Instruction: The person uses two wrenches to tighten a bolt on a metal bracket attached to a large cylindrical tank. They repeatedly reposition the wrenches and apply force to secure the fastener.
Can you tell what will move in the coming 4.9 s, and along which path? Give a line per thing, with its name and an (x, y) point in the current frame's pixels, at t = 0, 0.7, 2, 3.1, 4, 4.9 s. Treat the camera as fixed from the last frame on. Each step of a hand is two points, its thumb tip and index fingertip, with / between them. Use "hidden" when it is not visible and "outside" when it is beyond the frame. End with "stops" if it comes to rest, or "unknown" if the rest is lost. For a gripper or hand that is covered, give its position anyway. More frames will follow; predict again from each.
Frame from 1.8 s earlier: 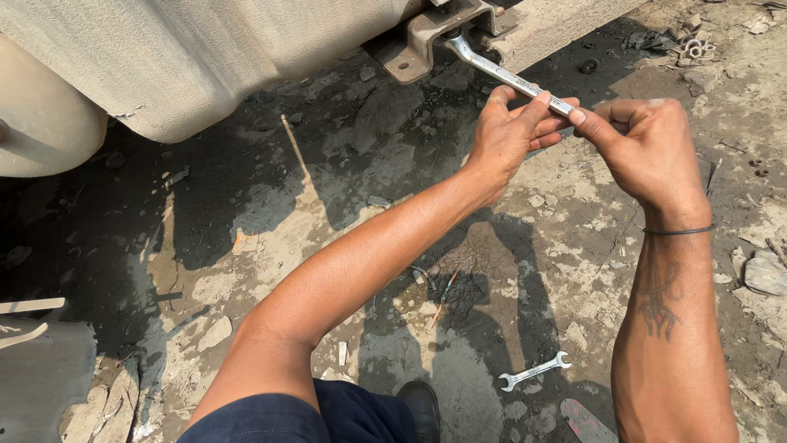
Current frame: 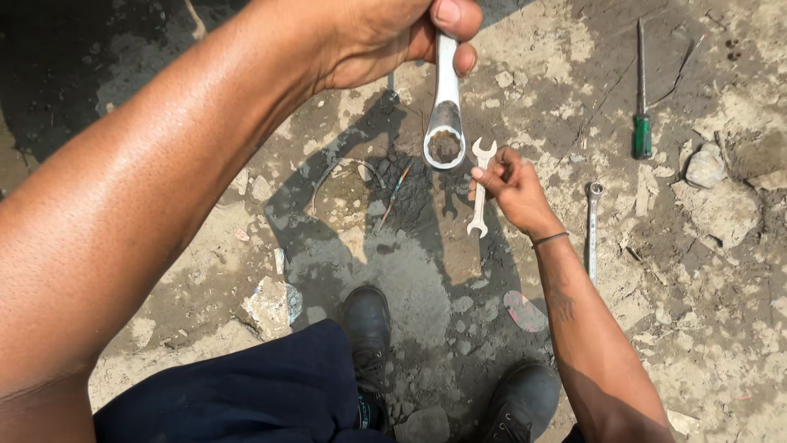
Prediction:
long offset ring wrench: (446, 25) outside outside outside outside outside
double open-end wrench: (481, 188) outside outside outside hidden hidden
left hand: outside outside outside (403, 3)/outside (327, 25)/outside outside
right hand: (471, 174)/(485, 171) outside unknown

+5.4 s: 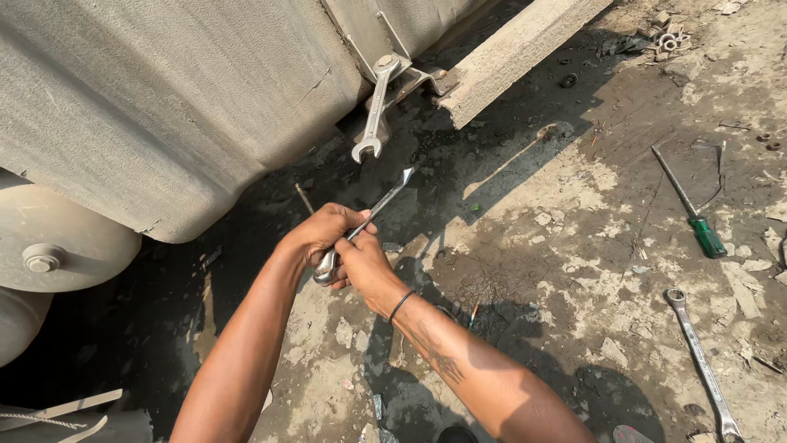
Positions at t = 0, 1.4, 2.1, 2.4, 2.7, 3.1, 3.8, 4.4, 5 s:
long offset ring wrench: (364, 223) (508, 154) (521, 153) (522, 152) (501, 168) (402, 206) (523, 164) (397, 206) (515, 169)
left hand: (372, 214)/(376, 233) (434, 126)/(431, 117) (386, 132)/(430, 119) (384, 115)/(432, 112) (394, 125)/(428, 112) (389, 126)/(426, 117) (393, 121)/(434, 117) (388, 127)/(433, 121) (391, 121)/(434, 116)
right hand: (343, 244)/(336, 255) (548, 175)/(563, 188) (583, 150)/(545, 185) (548, 155)/(527, 182) (511, 180)/(502, 205) (388, 223)/(379, 240) (539, 170)/(520, 197) (384, 232)/(371, 243) (542, 175)/(523, 200)

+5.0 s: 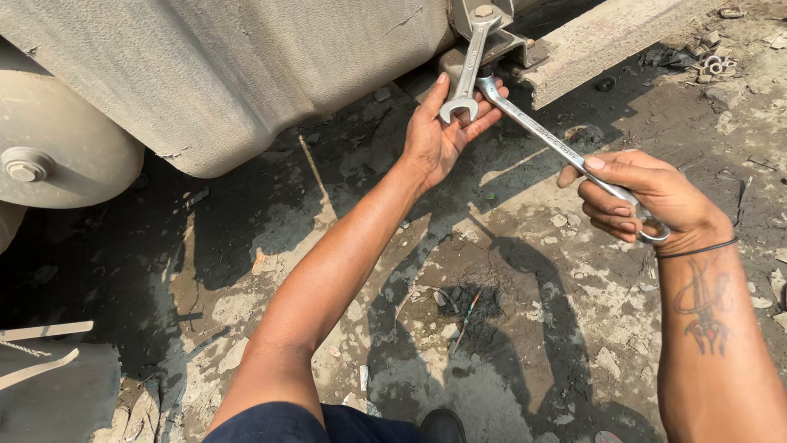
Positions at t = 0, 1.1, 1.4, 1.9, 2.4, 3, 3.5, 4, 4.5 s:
long offset ring wrench: (566, 151) (609, 122) (601, 149) (598, 150) (594, 141) (416, 167) (422, 169) (446, 170) (589, 161)
left hand: (439, 75)/(484, 78) (445, 77)/(487, 82) (446, 75)/(494, 78) (452, 81)/(500, 85) (451, 76)/(493, 80) (452, 72)/(495, 76) (451, 92)/(491, 93) (450, 96)/(482, 91) (455, 90)/(493, 93)
right hand: (596, 162)/(568, 185) (639, 116)/(629, 145) (636, 150)/(619, 171) (624, 165)/(617, 167) (651, 157)/(613, 172) (391, 169)/(377, 180) (412, 186)/(384, 198) (434, 191)/(412, 194) (604, 170)/(599, 193)

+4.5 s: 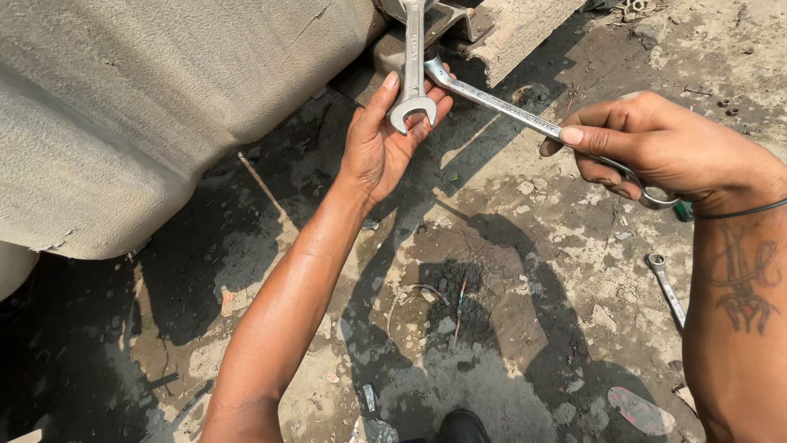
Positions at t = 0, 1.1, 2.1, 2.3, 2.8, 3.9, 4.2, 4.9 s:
long offset ring wrench: (547, 128) (377, 185) (520, 148) (523, 131) (541, 93) (480, 157) (534, 130) (411, 176)
right hand: (565, 135)/(563, 159) (360, 233)/(347, 248) (571, 166)/(554, 192) (580, 149)/(565, 172) (610, 93)/(610, 116) (508, 197)/(506, 221) (571, 166)/(574, 169) (379, 239)/(373, 249)

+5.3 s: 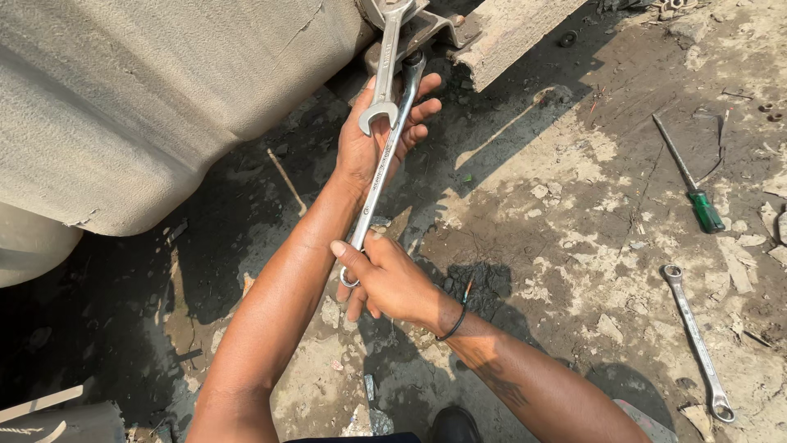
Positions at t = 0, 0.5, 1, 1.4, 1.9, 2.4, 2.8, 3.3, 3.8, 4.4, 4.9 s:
long offset ring wrench: (382, 169) (421, 185) (541, 124) (559, 95) (447, 181) (390, 199) (503, 150) (531, 91) (507, 141) (330, 139) (377, 192)
left hand: (369, 83)/(414, 73) (365, 80)/(414, 75) (373, 81)/(426, 70) (372, 77)/(430, 67) (373, 81)/(433, 69) (347, 115)/(422, 121) (352, 106)/(414, 91) (364, 92)/(419, 60) (357, 88)/(415, 59) (264, 167)/(278, 186) (387, 154)/(380, 147)
right hand: (340, 247)/(345, 267) (407, 247)/(421, 274) (626, 138)/(638, 175) (657, 98)/(646, 131) (443, 246)/(440, 302) (349, 270)/(350, 288) (560, 182)/(556, 208) (606, 99)/(614, 121) (589, 174)/(564, 204) (274, 185)/(269, 190) (343, 229)/(339, 236)

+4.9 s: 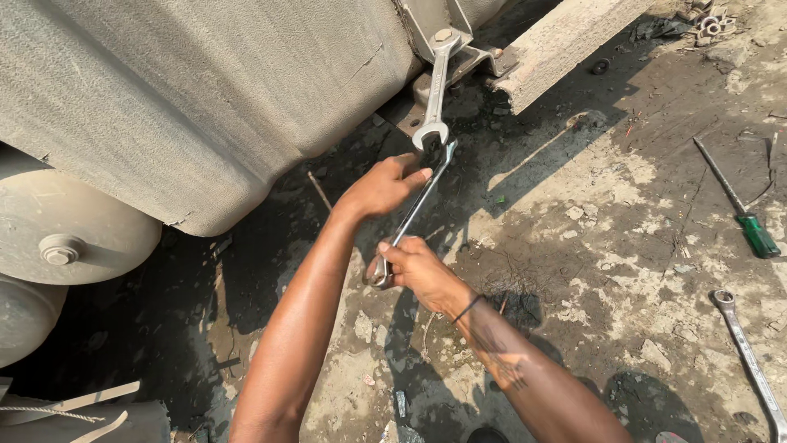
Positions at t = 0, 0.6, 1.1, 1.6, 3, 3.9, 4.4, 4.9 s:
long offset ring wrench: (416, 207) (546, 161) (571, 127) (579, 122) (442, 202) (571, 124) (564, 138) (548, 167)
left hand: (428, 172)/(419, 165) (461, 109)/(472, 106) (465, 106)/(475, 97) (463, 104)/(474, 91) (455, 138)/(468, 132) (460, 109)/(472, 100) (458, 103)/(470, 93) (457, 108)/(471, 92)
right hand: (383, 240)/(377, 247) (596, 195)/(586, 204) (626, 129)/(624, 133) (655, 114)/(666, 118) (421, 240)/(416, 220) (625, 141)/(643, 126) (615, 182)/(621, 171) (599, 192)/(566, 188)

